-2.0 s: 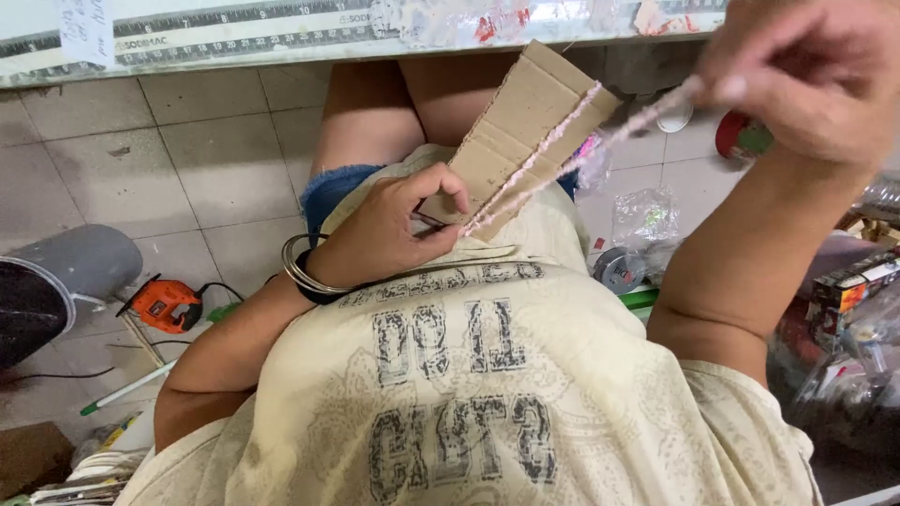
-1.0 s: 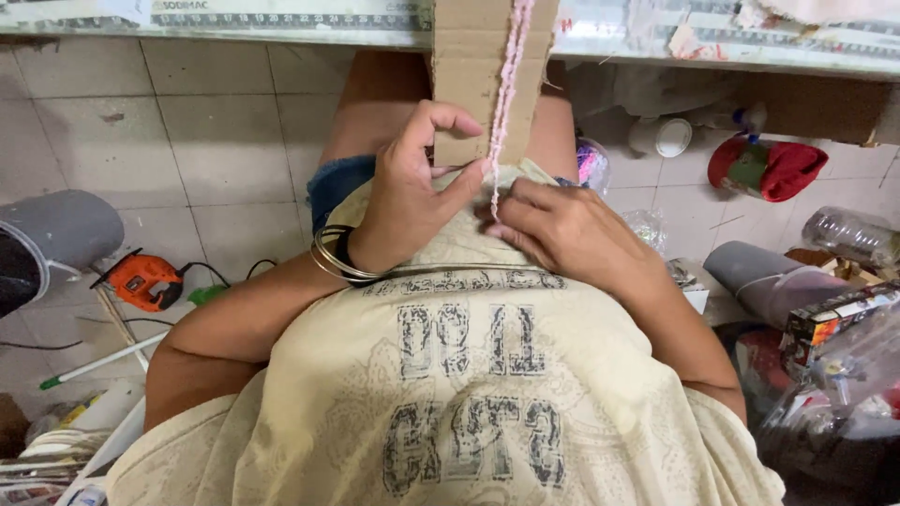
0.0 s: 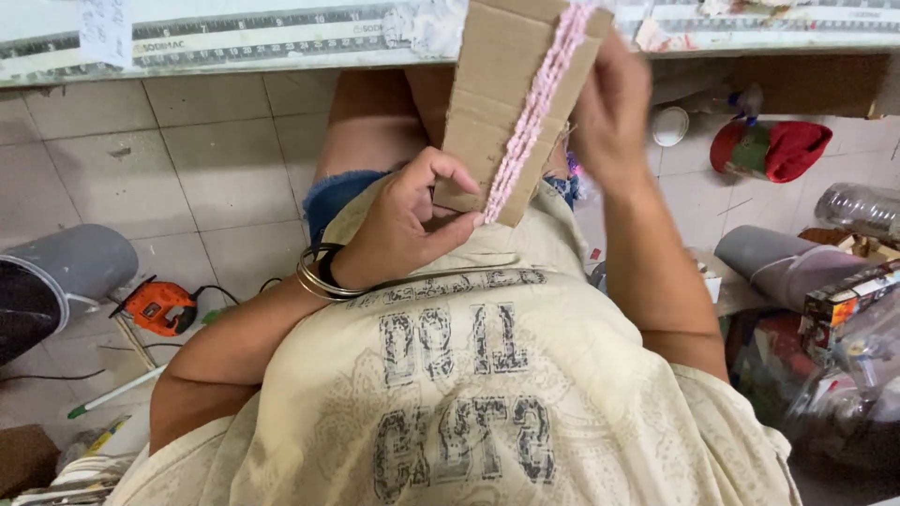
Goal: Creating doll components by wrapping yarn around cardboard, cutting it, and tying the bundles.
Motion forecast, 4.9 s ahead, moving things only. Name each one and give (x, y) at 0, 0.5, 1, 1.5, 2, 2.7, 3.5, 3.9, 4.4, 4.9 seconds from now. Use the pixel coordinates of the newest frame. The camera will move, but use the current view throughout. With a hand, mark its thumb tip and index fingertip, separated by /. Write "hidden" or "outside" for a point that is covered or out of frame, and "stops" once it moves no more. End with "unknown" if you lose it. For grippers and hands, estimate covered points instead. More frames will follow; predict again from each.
brown cardboard rectangle: (517, 105) (446, 75) (518, 98) (519, 108) (529, 124) (453, 75) (508, 118) (503, 122) (446, 142) (401, 160)
pink yarn bundle: (534, 112) (470, 82) (536, 110) (539, 134) (546, 138) (479, 81) (531, 134) (522, 140) (470, 161) (418, 186)
left hand: (478, 215)/(470, 189) (457, 165)/(438, 135) (474, 205)/(471, 184) (474, 215)/(473, 198) (477, 226)/(473, 209) (458, 158)/(441, 139) (464, 216)/(457, 202) (454, 215)/(450, 204) (481, 158)/(440, 47) (465, 156)/(446, 150)
right hand: (564, 54)/(544, 67) (468, 241)/(491, 238) (573, 126)/(603, 123) (577, 41)/(594, 47) (589, 14)/(583, 43) (491, 231)/(503, 233) (580, 77)/(614, 63) (577, 74)/(613, 69) (508, 114)/(539, 107) (489, 93)/(495, 90)

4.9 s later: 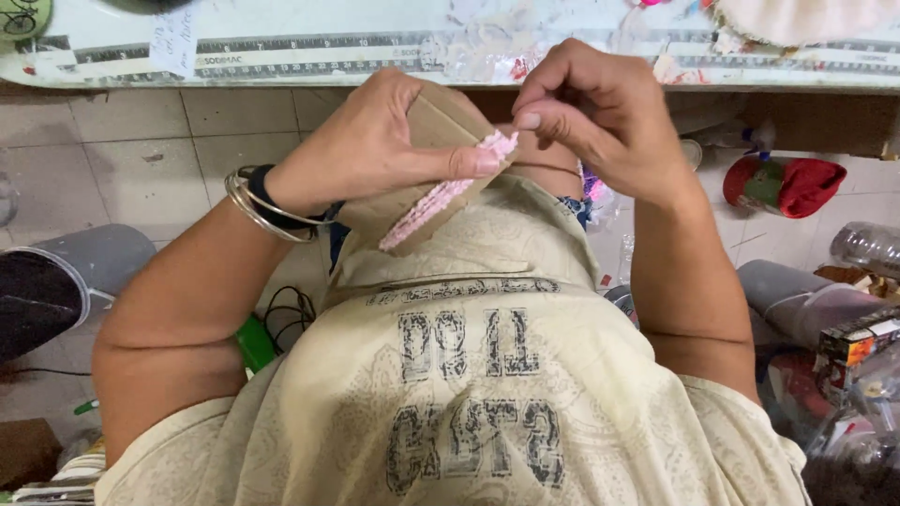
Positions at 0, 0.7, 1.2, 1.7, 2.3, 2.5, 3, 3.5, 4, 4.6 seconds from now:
brown cardboard rectangle: (433, 169) (411, 199) (411, 197) (410, 193) (397, 182) (400, 185) (399, 180) (376, 212) (329, 182) (383, 184)
pink yarn bundle: (447, 194) (423, 218) (425, 219) (422, 218) (405, 217) (407, 219) (422, 213) (418, 225) (387, 188) (436, 185)
pink-handled scissors: hidden hidden hidden hidden (540, 230) (528, 229) (577, 143) (603, 69) outside outside
left hand: (494, 168)/(475, 162) (466, 203)/(476, 194) (468, 207)/(471, 196) (466, 199)/(458, 195) (460, 200)/(424, 205) (463, 205)/(455, 198) (454, 207)/(425, 209) (418, 232)/(414, 221) (388, 195)/(389, 184) (437, 193)/(431, 177)
right hand: (519, 112)/(524, 109) (515, 94)/(513, 84) unknown

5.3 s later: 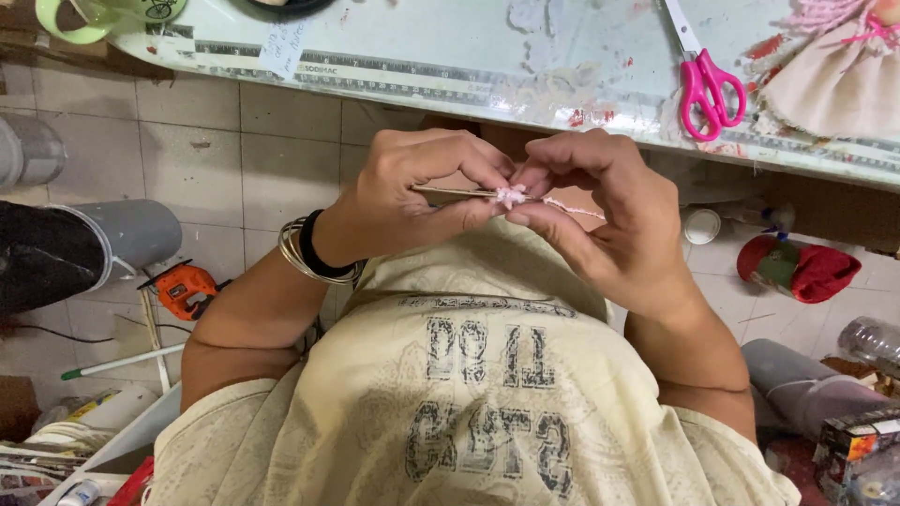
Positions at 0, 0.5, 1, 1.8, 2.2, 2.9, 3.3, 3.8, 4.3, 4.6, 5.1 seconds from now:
brown cardboard rectangle: (464, 193) (462, 184) (461, 180) (430, 187) (436, 193) (445, 205) (456, 212) (466, 213) (457, 188) (452, 147) (490, 151)
pink yarn bundle: (509, 197) (510, 189) (504, 188) (443, 208) (449, 214) (462, 227) (469, 239) (485, 242) (481, 203) (476, 162) (509, 171)
pink-handled scissors: (699, 67) (699, 67) (699, 67) (686, 121) (608, 261) (574, 261) (571, 252) (562, 252) (591, 266) (595, 291) (578, 256)
left hand: (501, 212)/(504, 191) (509, 199)/(506, 182) (504, 203)/(510, 167) (470, 191)/(475, 164) (479, 204)/(479, 151) (492, 224)/(491, 173) (501, 241)/(506, 181) (505, 246)/(516, 187) (504, 195)/(501, 169) (495, 159)/(479, 112) (527, 176)/(522, 121)
right hand: (516, 216)/(541, 155) (536, 179)/(516, 165) (532, 197)/(537, 155) (683, 181)/(690, 119) (663, 302)/(592, 282) (623, 297)/(549, 271) (627, 288)/(536, 264) (627, 274)/(533, 271) (628, 312)/(568, 273) (633, 333)/(586, 296) (613, 276)/(558, 271)

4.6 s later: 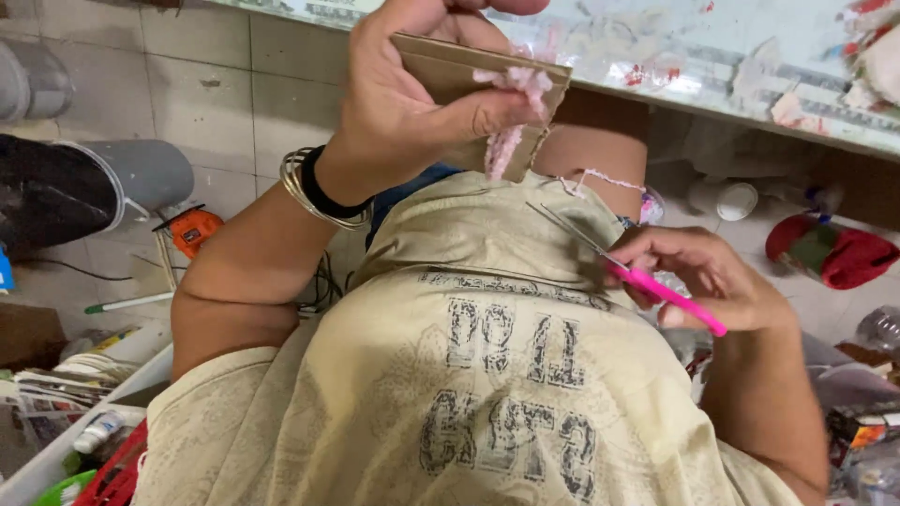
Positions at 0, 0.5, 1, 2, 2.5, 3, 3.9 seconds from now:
brown cardboard rectangle: (485, 98) (532, 107) (486, 256) (505, 251) (485, 243) (502, 165) (528, 168)
pink yarn bundle: (513, 119) (554, 133) (509, 279) (521, 279) (516, 294) (537, 183) (569, 172)
pink-handled scissors: (630, 274) (620, 235) (590, 236) (605, 238) (623, 219) (787, 46) outside
left hand: (537, 117)/(523, 55) (577, 141)/(576, 69) (475, 405)/(494, 396) (488, 401)/(508, 399) (481, 353)/(508, 356) (548, 199)/(532, 123) (557, 191)/(519, 150)
right hand: (667, 323)/(617, 277) (654, 260)/(588, 248) (578, 278)/(596, 223) (586, 262)/(607, 223) (620, 232)/(632, 204) (804, 86)/(793, 90) (559, 178)/(566, 159)

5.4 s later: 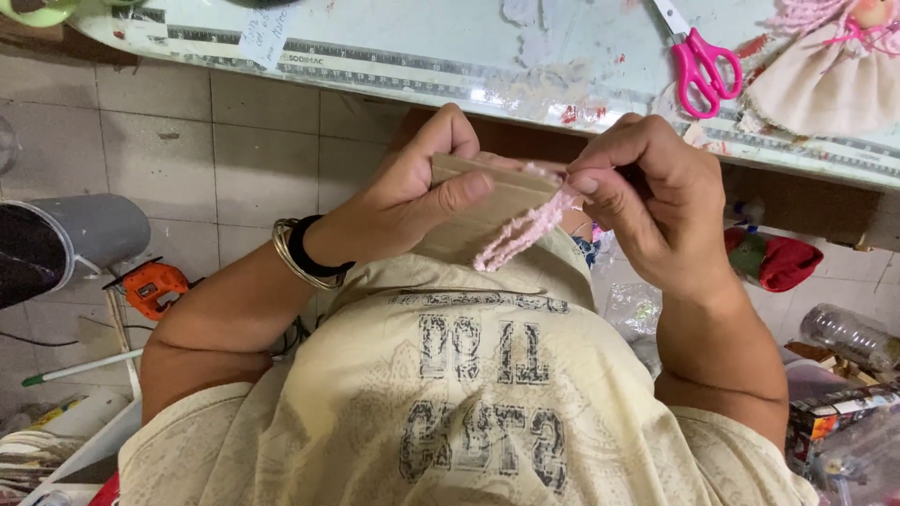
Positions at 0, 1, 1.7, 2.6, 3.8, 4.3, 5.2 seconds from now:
brown cardboard rectangle: (485, 208) (489, 233) (476, 217) hidden (549, 66) stops
pink yarn bundle: (532, 222) (532, 213) (552, 221) (587, 196) (595, 176) (598, 185) (578, 186)
left hand: (482, 181)/(464, 177) (490, 240)/(451, 216) (467, 184)/(444, 170) (686, 69)/(696, 55) (589, 174)/(602, 147) (594, 182)/(599, 170) (582, 199)/(604, 178)
right hand: (582, 174)/(582, 174) (553, 258)/(537, 240) (581, 227)/(583, 221) (653, 196)/(649, 201) (600, 186)/(635, 147) (604, 188)/(612, 177) (602, 175)/(617, 174)

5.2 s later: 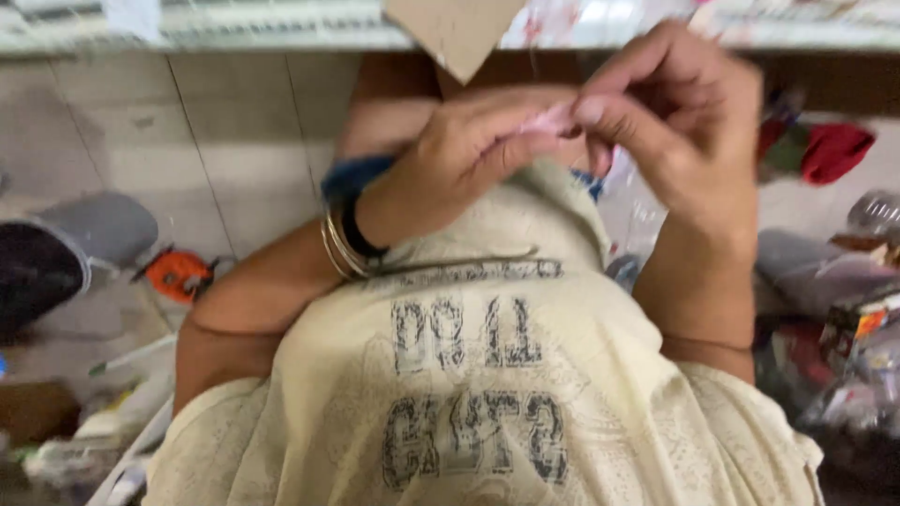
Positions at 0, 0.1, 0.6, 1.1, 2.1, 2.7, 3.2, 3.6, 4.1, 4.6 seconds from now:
pink yarn bundle: (546, 122) (535, 122) (488, 136) (409, 126) (414, 80) (442, 81) (457, 94) (452, 92) (453, 98) (479, 133)
left hand: (547, 142)/(578, 106) (526, 139)/(524, 148) (487, 145)/(485, 155) (402, 146)/(423, 153) (394, 85)/(421, 135) (440, 107)/(465, 104) (441, 112)/(462, 101) (452, 118)/(463, 133) (448, 120)/(461, 145) (473, 145)/(477, 158)
right hand: (575, 102)/(595, 97) (559, 103)/(580, 105) (498, 128)/(510, 133) (482, 105)/(480, 111) (464, 92)/(473, 76) (459, 94)/(487, 83) (459, 118)/(461, 78) (474, 100)/(486, 103) (525, 80)/(490, 52) (490, 119)/(491, 114)

